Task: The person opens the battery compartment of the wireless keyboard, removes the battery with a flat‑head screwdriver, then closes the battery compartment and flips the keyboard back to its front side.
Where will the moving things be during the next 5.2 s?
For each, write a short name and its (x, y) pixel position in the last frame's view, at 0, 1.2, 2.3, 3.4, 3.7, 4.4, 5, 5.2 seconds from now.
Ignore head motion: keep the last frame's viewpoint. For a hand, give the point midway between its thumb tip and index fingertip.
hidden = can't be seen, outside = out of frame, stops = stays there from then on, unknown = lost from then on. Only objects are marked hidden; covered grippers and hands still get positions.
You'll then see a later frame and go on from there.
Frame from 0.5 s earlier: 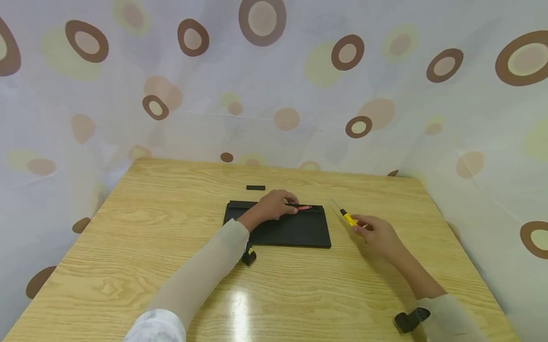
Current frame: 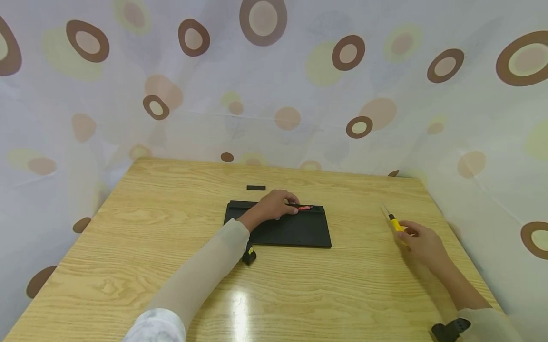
yellow-handled screwdriver: (396, 224) (409, 233) stops
left hand: (304, 206) (304, 206) (305, 207) (306, 205) (310, 206) (314, 208) stops
right hand: (399, 225) (411, 236) (343, 208) (322, 207) stops

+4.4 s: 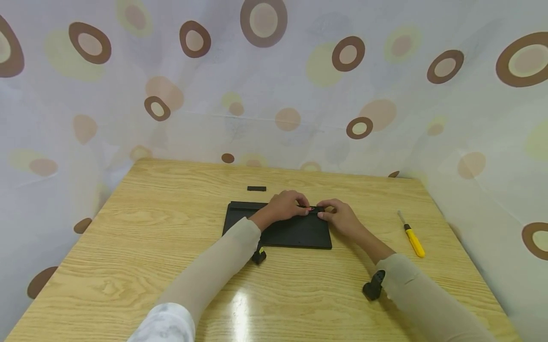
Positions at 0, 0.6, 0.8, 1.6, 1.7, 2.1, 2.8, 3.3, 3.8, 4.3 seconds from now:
small red battery: (307, 209) (306, 208) (309, 205) (299, 195) (299, 194) (294, 188) (297, 193) stops
left hand: (315, 209) (316, 209) (317, 206) (305, 195) (304, 195) (299, 189) (301, 192) (300, 193) (284, 185) (266, 186)

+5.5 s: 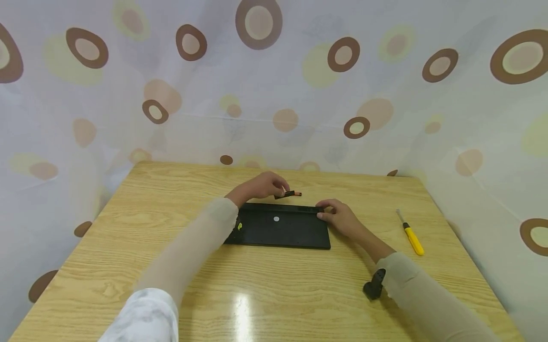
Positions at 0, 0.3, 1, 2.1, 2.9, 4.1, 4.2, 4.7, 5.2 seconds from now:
black wireless keyboard: (277, 226) (277, 226) (277, 226) (277, 226) (277, 226) (276, 227) (277, 226) (276, 221) (283, 205)
black battery cover: (284, 195) (299, 200) (305, 206) (305, 207) (306, 208) hidden hidden hidden hidden
left hand: (293, 191) (306, 197) (316, 203) (315, 205) (315, 206) (328, 210) (328, 210) (326, 196) (320, 163)
right hand: (322, 208) (321, 208) (322, 207) (321, 208) (323, 208) (331, 232) (331, 233) (333, 223) (337, 193)

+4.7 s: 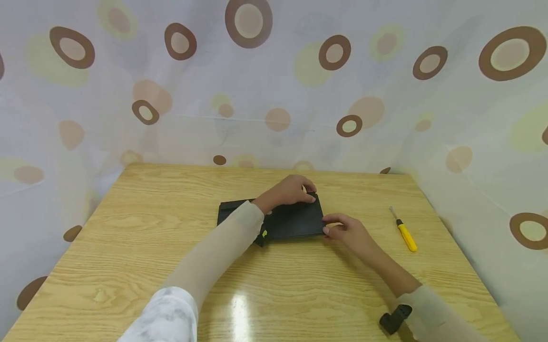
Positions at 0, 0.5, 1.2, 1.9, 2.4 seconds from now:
black wireless keyboard: (271, 220) (277, 205) (293, 192) stops
left hand: (320, 194) (314, 162) (303, 142) (294, 142) (294, 144)
right hand: (327, 221) (331, 191) (326, 169) (314, 170) (308, 170)

